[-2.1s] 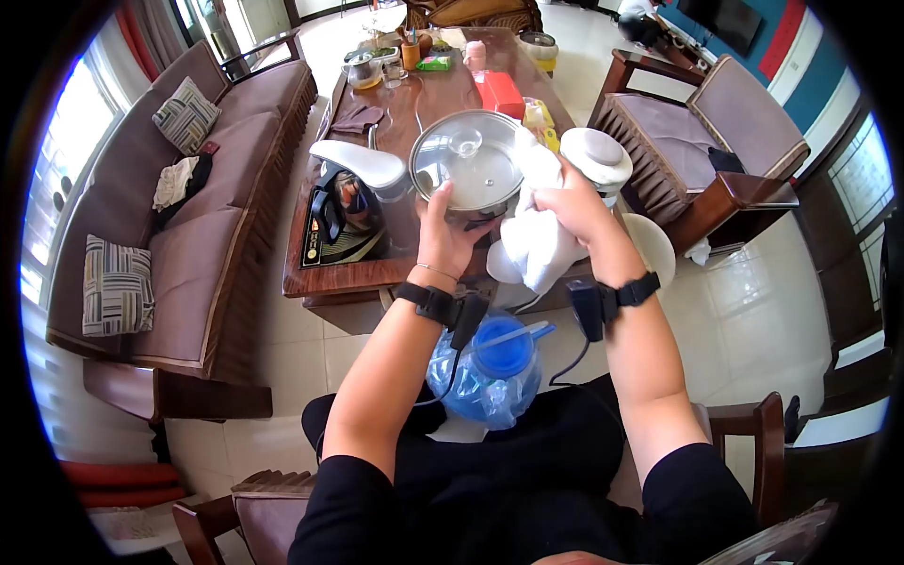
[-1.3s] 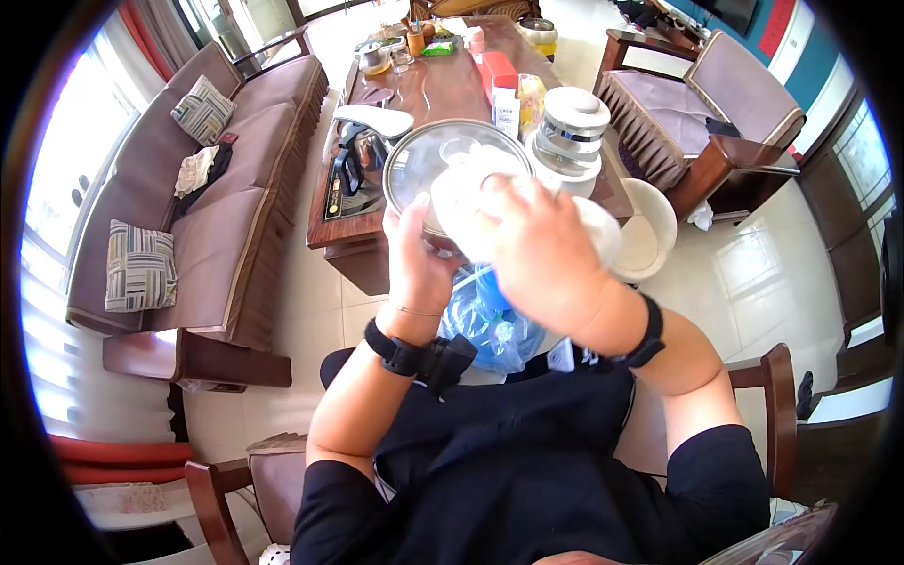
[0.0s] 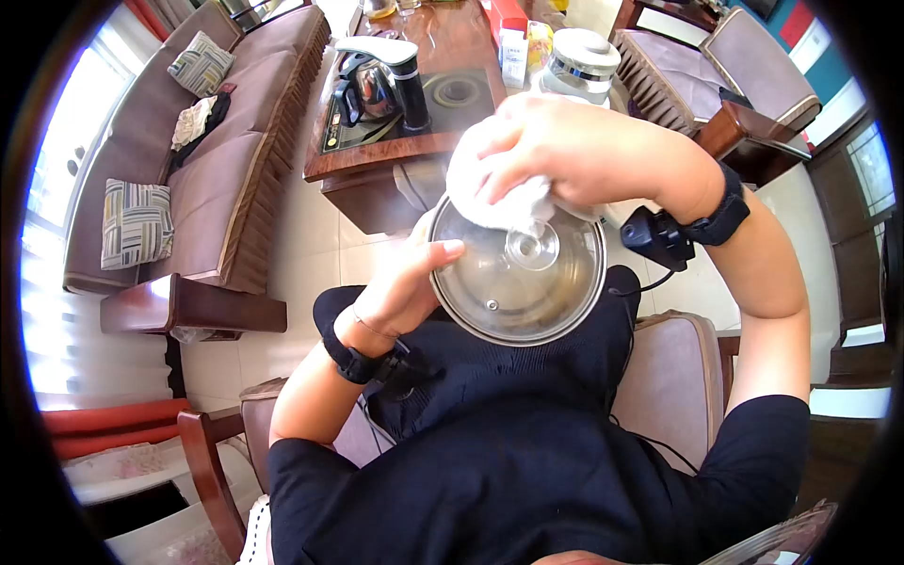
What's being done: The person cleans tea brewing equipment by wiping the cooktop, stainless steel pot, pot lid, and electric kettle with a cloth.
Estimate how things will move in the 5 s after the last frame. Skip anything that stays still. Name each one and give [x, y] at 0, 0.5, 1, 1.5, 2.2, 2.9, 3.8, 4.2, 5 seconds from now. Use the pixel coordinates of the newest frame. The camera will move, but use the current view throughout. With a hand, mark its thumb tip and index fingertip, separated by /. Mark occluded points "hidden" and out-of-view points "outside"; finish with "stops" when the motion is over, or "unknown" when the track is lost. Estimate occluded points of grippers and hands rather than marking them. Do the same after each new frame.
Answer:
stainless steel pot with glass lid: [517, 264] [456, 187] [479, 176] [440, 167] [442, 167] [482, 194] [301, 201] [314, 202] [325, 193]
white cloth: [494, 186] [514, 223] [429, 260] [435, 235] [539, 198] [567, 258] [470, 54] [450, 111] [469, 61]
left hand: [463, 243]/[481, 202] [415, 204]/[428, 175] [431, 234]/[454, 204] [384, 213]/[421, 194] [370, 191]/[422, 171] [398, 173]/[458, 169] [259, 233]/[285, 212] [268, 229]/[289, 216] [283, 216]/[302, 205]
right hand: [537, 180]/[499, 198] [558, 249]/[530, 225] [445, 265]/[426, 205] [454, 276]/[427, 236] [548, 203]/[556, 124] [566, 195]/[542, 157] [480, 55]/[474, 25] [464, 132]/[438, 114] [430, 79]/[419, 79]

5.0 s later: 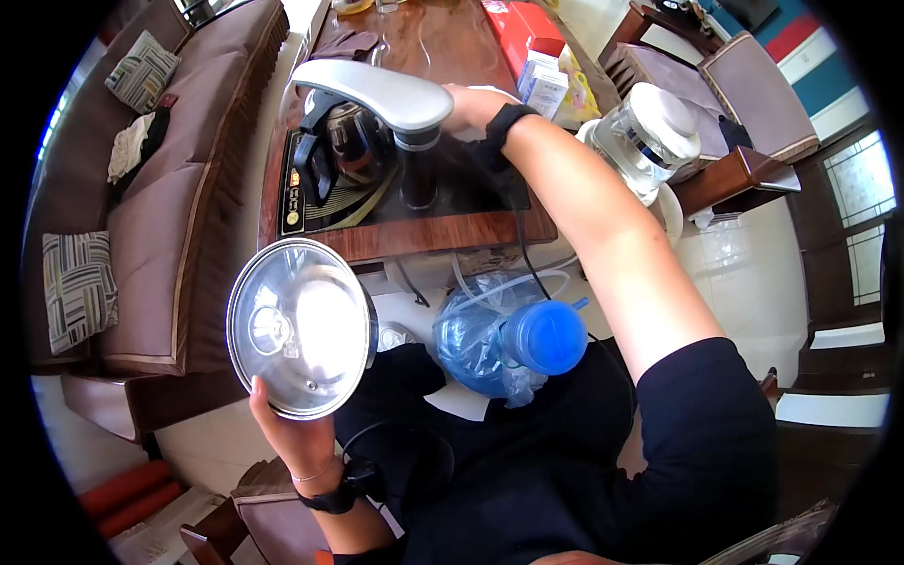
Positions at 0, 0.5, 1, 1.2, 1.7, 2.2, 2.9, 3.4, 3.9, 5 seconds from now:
stainless steel pot with glass lid: [301, 328] [323, 336] [380, 370] [428, 352] [544, 212] [596, 157] [611, 128] [515, 107] [485, 108] [485, 125]
white cloth: [487, 96] [477, 88] [495, 121] [504, 146] [525, 180] [546, 216] [720, 191] [661, 293] [644, 294] [522, 201]
left hand: [252, 382]/[271, 345] [263, 392]/[282, 349] [313, 414]/[336, 362] [347, 389]/[380, 336] [452, 218]/[481, 205] [524, 137]/[521, 136] [549, 108]/[531, 108] [472, 102]/[472, 113] [444, 117]/[447, 125] [407, 330]/[405, 293]
right hand: [430, 119]/[413, 115] [477, 102]/[471, 93] [488, 137]/[483, 131] [501, 168]/[493, 158] [527, 236]/[509, 212] [546, 139]/[536, 138] [740, 155]/[731, 110] [672, 294]/[671, 248] [662, 299]/[649, 254] [550, 222]/[509, 200]

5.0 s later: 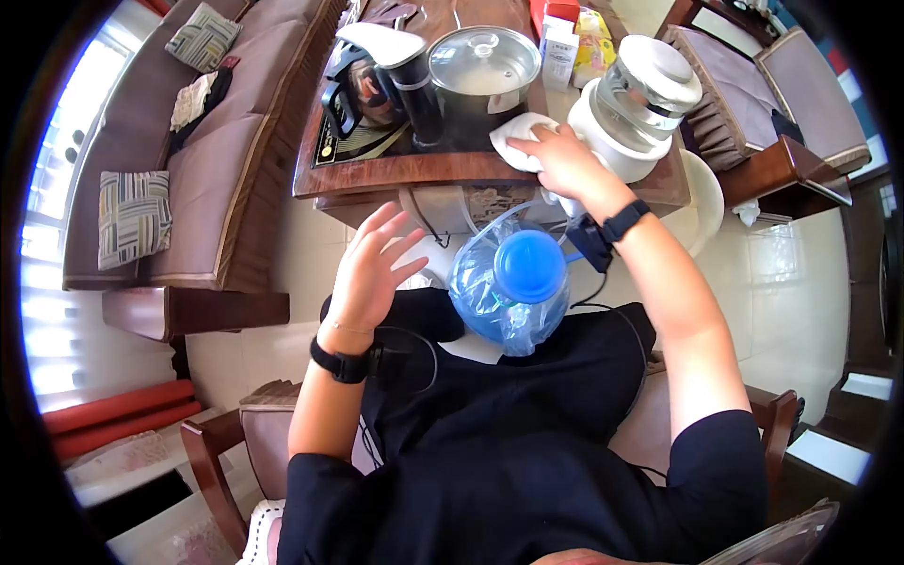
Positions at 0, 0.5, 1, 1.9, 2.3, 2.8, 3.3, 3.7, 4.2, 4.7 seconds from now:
white cloth: [523, 144] [527, 165] [449, 158] [792, 332] [759, 382] [738, 392] [727, 391] [709, 362] [703, 345] [698, 322]
clear water hose: [497, 222] [497, 222] [497, 222] [497, 222] [497, 222] [497, 222] [501, 199] [561, 144] [561, 93] [558, 91]
left hand: [382, 227]/[395, 205] [303, 312]/[316, 302] [291, 354]/[308, 360] [385, 413]/[383, 414] [429, 471]/[423, 470] [445, 388]/[442, 371] [461, 242]/[458, 243] [449, 142]/[440, 136] [471, 12]/[467, 14] [459, 30]/[452, 31]
right hand: [550, 166]/[510, 142] [549, 172]/[524, 156] [471, 174]/[460, 159] [827, 348]/[852, 293] [778, 393]/[802, 362] [759, 404]/[776, 369] [747, 408]/[762, 368] [734, 376]/[744, 341] [723, 361]/[732, 323] [713, 339]/[720, 304]

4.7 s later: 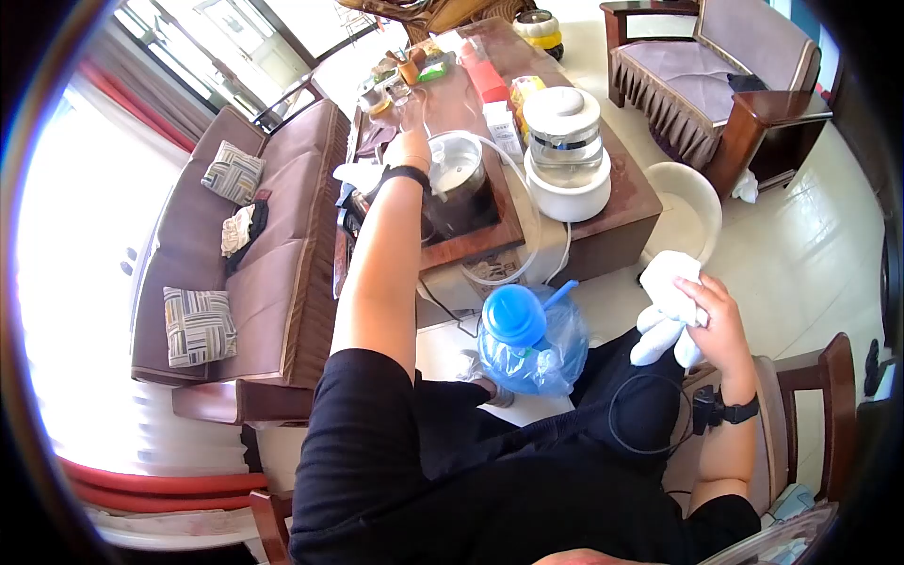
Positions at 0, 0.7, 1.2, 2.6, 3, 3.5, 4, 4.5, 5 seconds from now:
white cloth: [667, 305] [664, 309] [714, 311] [636, 211] [639, 207] [600, 304] [621, 261] [573, 266] [628, 239]
clear water hose: [511, 164] [512, 162] [427, 193] stops
left hand: [419, 145]/[416, 147] [434, 165]/[426, 166] [465, 218]/[455, 204] outside/[615, 538] outside [749, 556]/[731, 536] [670, 289]/[671, 288] [573, 270]/[568, 266] [598, 267]/[603, 262]
right hand: [693, 315]/[680, 279] [689, 320]/[676, 282] [732, 317]/[736, 269] [629, 218]/[620, 179] [641, 217]/[631, 204] [608, 300]/[598, 295] [666, 242]/[656, 238] [614, 229]/[601, 222] [619, 236]/[607, 233]

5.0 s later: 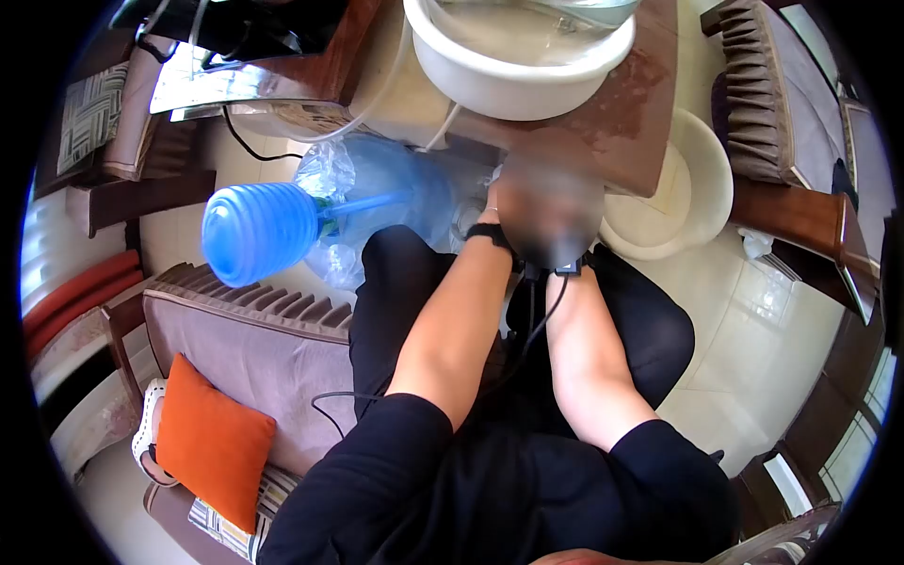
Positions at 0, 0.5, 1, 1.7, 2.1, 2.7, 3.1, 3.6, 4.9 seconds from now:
white cloth: [559, 195] [706, 290] hidden [781, 167] [799, 217] [818, 250] [579, 185] [548, 144] outside
left hand: [518, 166]/[530, 163] [621, 275]/[639, 255] unknown
right hand: [565, 161]/[552, 144] [737, 296]/[742, 253] unknown

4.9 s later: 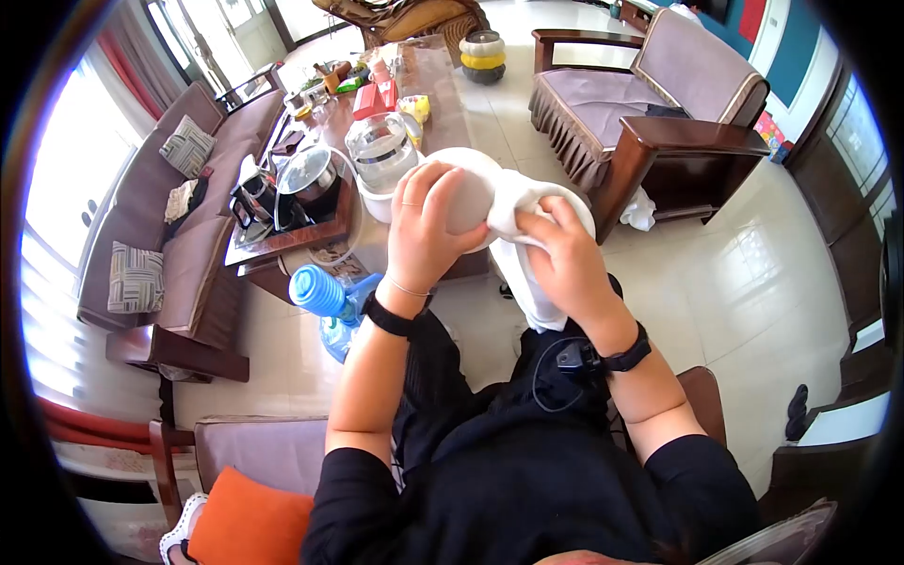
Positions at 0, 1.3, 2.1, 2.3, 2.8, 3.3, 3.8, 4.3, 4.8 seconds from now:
white cloth: [525, 237] [514, 243] [504, 218] [475, 213] [512, 231] [501, 260] [489, 275] [497, 265] [476, 248]
white round kettle lid: [463, 195] [465, 220] [494, 279] [491, 277] [470, 251] [458, 240] [447, 294] [452, 243] [464, 292]
left hand: [481, 220]/[458, 172] [428, 220]/[429, 205] [482, 236]/[471, 245] [469, 226]/[474, 232] [425, 239]/[449, 232] [407, 235]/[434, 225] [452, 233]/[445, 242] [422, 244]/[427, 228] [470, 295]/[447, 271]
right hand: [536, 235]/[521, 209] [507, 244]/[504, 223] [513, 224]/[508, 202] [482, 213]/[472, 190] [510, 244]/[517, 221] [497, 267]/[507, 241] [478, 263]/[468, 237] [495, 253]/[500, 231] [479, 255]/[478, 228]

